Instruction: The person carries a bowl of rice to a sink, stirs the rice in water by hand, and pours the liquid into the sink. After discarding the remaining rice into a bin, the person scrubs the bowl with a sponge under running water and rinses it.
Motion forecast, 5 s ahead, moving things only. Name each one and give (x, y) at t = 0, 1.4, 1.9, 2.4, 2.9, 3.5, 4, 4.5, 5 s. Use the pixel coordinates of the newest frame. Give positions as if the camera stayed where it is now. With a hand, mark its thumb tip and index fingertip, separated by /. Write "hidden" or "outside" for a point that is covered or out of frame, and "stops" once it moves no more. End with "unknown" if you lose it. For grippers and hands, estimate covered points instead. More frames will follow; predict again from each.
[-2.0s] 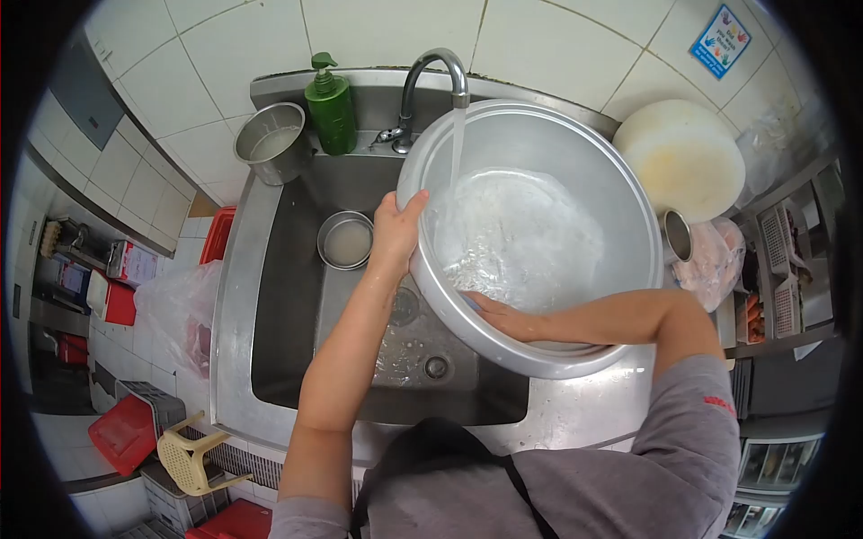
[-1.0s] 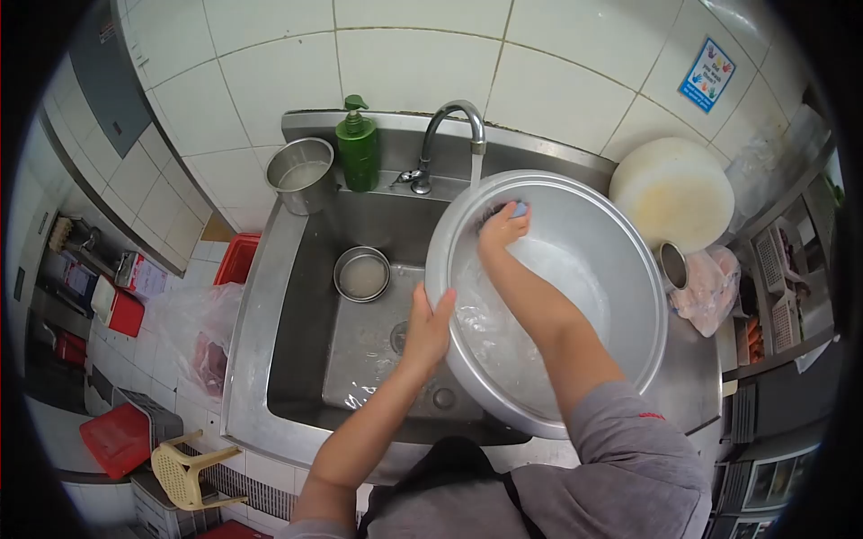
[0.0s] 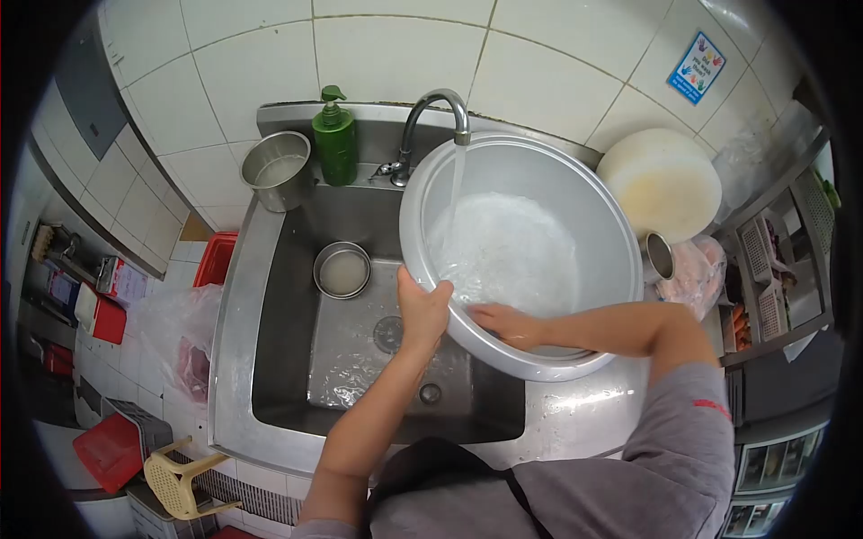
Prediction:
large metal bowl: (522, 256) (514, 259) (520, 279) (459, 303) (408, 240) (497, 268) (597, 325) (571, 331) (593, 328)
blue and green sponge: (479, 311) (476, 164) (605, 214) (502, 253) (547, 350) (665, 147) (578, 192) (558, 303) (542, 289)
left hand: (448, 281)/(429, 260) (431, 300)/(411, 281) (402, 297)/(399, 285) (369, 337)/(380, 335) (357, 310)/(366, 298) (325, 311)/(357, 283) (561, 380)/(553, 384) (494, 257)/(479, 217) (529, 263)/(526, 226)
right hand: (482, 343)/(468, 321) (487, 186)/(476, 184) (608, 224)/(616, 189) (514, 279)/(523, 215) (564, 327)/(542, 332) (658, 147)/(655, 86) (590, 185)/(565, 159) (561, 310)/(555, 268) (549, 281)/(555, 274)

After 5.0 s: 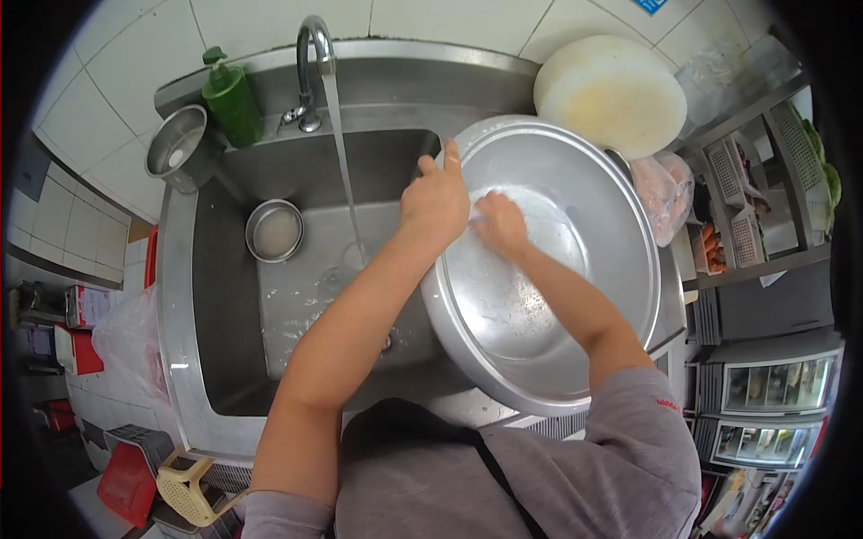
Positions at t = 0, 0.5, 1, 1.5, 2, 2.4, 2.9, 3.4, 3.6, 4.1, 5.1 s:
large metal bowl: (539, 264) (543, 270) (541, 277) (538, 286) (540, 280) (538, 278) (538, 280) (544, 281) stops
blue and green sponge: (481, 218) (506, 210) (497, 350) (445, 268) (498, 239) (485, 272) (454, 296) (465, 242) (522, 302) (553, 250) (478, 322)
left hand: (450, 195)/(443, 151) (454, 196)/(449, 154) (455, 184)/(452, 145) (453, 220)/(425, 170) (471, 171)/(451, 158) (472, 170)/(450, 159) (469, 171)/(447, 158) (473, 172)/(454, 159) (466, 172)/(452, 158) (474, 169)/(454, 158) (482, 174)/(464, 156)
right hand: (488, 208)/(494, 200) (503, 211)/(510, 203) (498, 366)/(484, 357) (448, 282)/(451, 276) (495, 242)/(501, 233) (492, 259)/(502, 251) (445, 301)/(450, 294) (456, 255)/(461, 243) (520, 306)/(523, 302) (539, 246)/(547, 241) (476, 340)/(475, 332)

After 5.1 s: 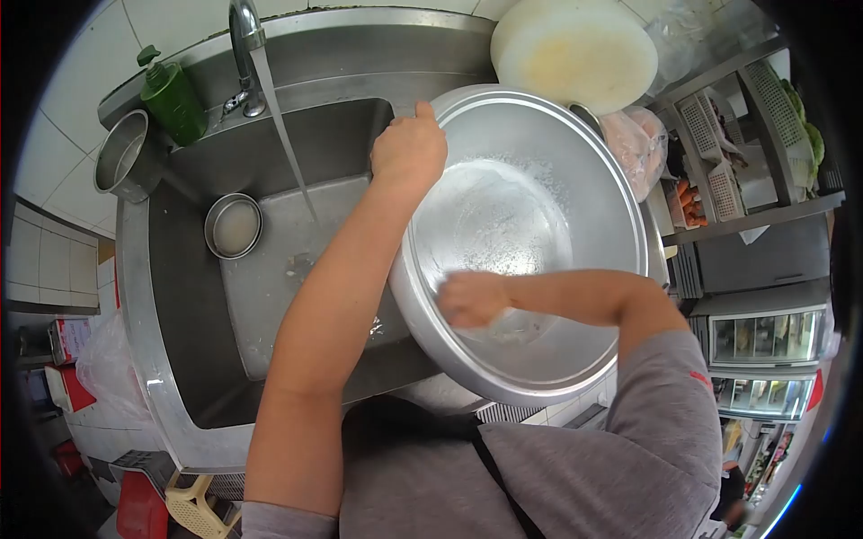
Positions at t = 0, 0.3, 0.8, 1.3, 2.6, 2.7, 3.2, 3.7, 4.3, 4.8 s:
large metal bowl: (519, 244) (520, 246) (522, 251) (521, 250) (520, 247) (522, 248) (527, 251) (528, 246) (527, 240) (536, 229)
blue and green sponge: (449, 296) (513, 170) (429, 274) (468, 271) (509, 164) (460, 170) (421, 227) (517, 361) (432, 300) (421, 185)
left hand: (436, 135)/(415, 118) (441, 132)/(422, 107) (440, 128)/(421, 115) (444, 132)/(426, 109) (449, 131)/(430, 107) (448, 131)/(429, 111) (454, 128)/(437, 104) (444, 113)/(424, 106) (442, 98)/(417, 103) (444, 102)/(416, 110)
right hand: (450, 317)/(447, 307) (509, 182)/(508, 173) (428, 288)/(426, 278) (478, 256)/(479, 252) (503, 182)/(510, 168) (453, 189)/(460, 175) (426, 245)/(421, 240) (506, 348)/(496, 328) (424, 300)/(412, 267) (436, 201)/(445, 166)

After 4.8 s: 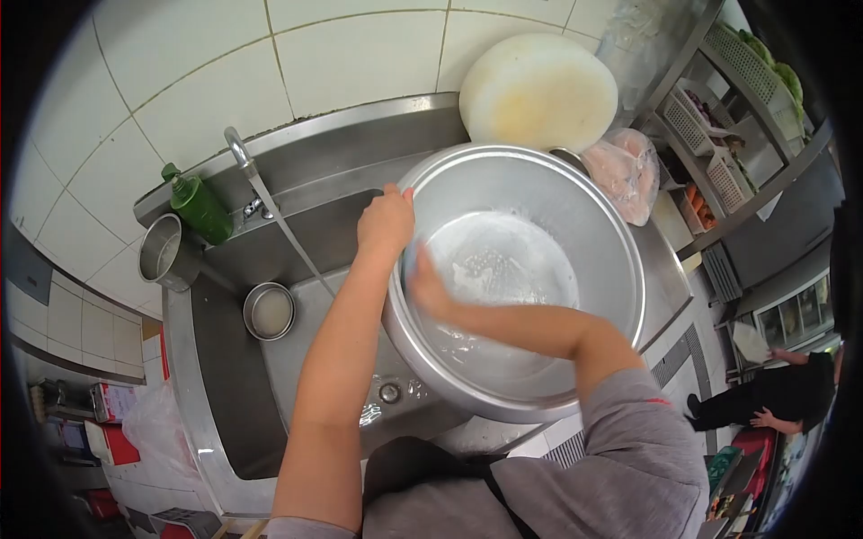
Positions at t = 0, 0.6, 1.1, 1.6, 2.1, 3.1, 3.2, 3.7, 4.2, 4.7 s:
large metal bowl: (514, 284) (527, 305) (470, 306) (384, 243) (389, 230) (385, 229) (387, 225) (398, 237) (389, 257) (370, 230)
blue and green sponge: (413, 264) (438, 255) (404, 224) (318, 293) (384, 262) (310, 225) (334, 176) (307, 243) (341, 336) (276, 228)
left hand: (408, 192)/(390, 202) (406, 294)/(385, 271) (360, 215)/(350, 220) (260, 213)/(266, 226) (273, 198)/(257, 181) (274, 207)/(260, 184) (276, 211)/(262, 185) (280, 210)/(288, 213) (261, 218)/(273, 220) (241, 233)/(259, 228)
right hand: (427, 276)/(431, 243) (447, 269)/(453, 246) (407, 228)/(410, 202) (314, 302)/(315, 270) (404, 263)/(383, 248) (320, 235)/(312, 207) (324, 194)/(331, 166) (304, 248)/(310, 227) (321, 343)/(321, 309) (260, 230)/(281, 219)

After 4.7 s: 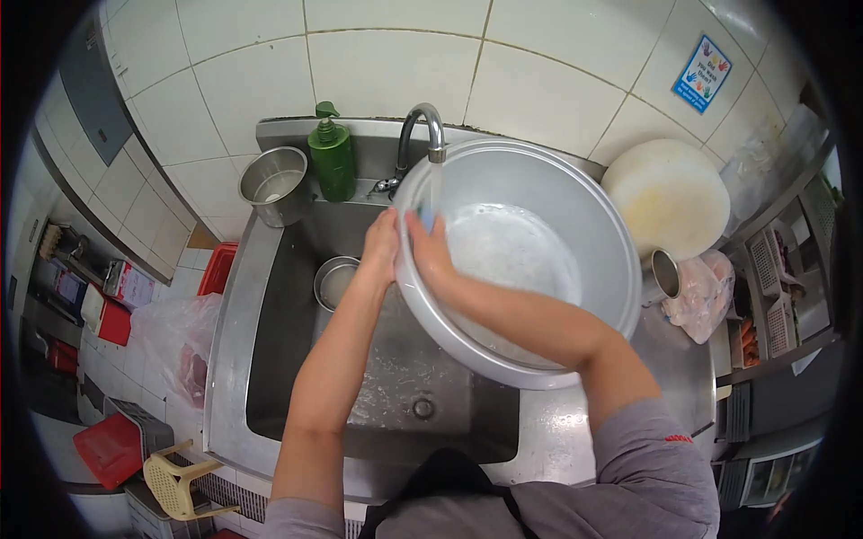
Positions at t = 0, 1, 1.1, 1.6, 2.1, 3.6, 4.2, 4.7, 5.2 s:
large metal bowl: (516, 263) (536, 287) (528, 276) (520, 287) (509, 268) (515, 279) (531, 309) (533, 323) (497, 342)
blue and green sponge: (426, 220) (486, 191) (445, 229) (499, 188) (480, 335) (429, 241) (447, 203) (475, 187) (637, 272)
left hand: (391, 207)/(408, 211) (433, 313)/(430, 297) (423, 265)/(420, 259) (446, 341)/(438, 325) (408, 243)/(405, 238) (388, 252)/(403, 250) (432, 370)/(442, 363) (416, 306)/(417, 289) (361, 325)/(376, 330)
right hand: (416, 215)/(430, 213) (470, 189)/(490, 194) (443, 228)/(452, 224) (482, 188)/(502, 191) (468, 355)/(454, 339) (425, 252)/(431, 226) (429, 207)/(435, 189) (467, 191)/(474, 176) (638, 242)/(632, 247)

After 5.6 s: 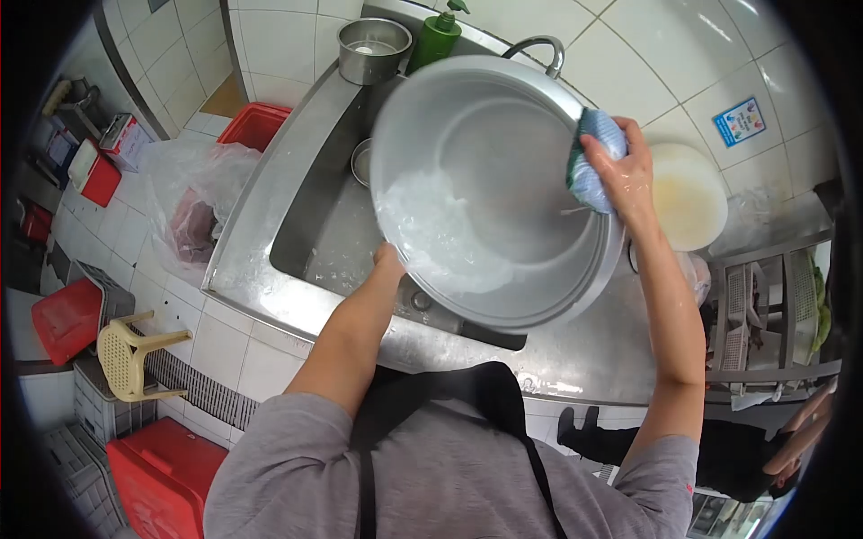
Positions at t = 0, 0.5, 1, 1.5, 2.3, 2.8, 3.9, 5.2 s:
large metal bowl: (496, 194) (483, 118) (497, 150) (586, 210) (598, 194) (605, 189) (595, 165) (610, 199)
blue and green sponge: (595, 160) (663, 260) (656, 240) (695, 254) (581, 210) (591, 213) (515, 162) (486, 76)
left hand: (390, 232)/(405, 228) (372, 166)/(382, 165) (358, 195)/(375, 183) (488, 179)/(482, 168) (530, 169)/(521, 166) (542, 224)/(538, 224) (537, 165)/(524, 156) (498, 72)/(476, 47)
right hand: (589, 139)/(610, 128) (646, 264)/(691, 213) (649, 238)/(682, 194) (710, 240)/(703, 236) (580, 196)/(590, 192) (583, 210)/(589, 207) (506, 172)/(512, 164) (512, 85)/(509, 77)

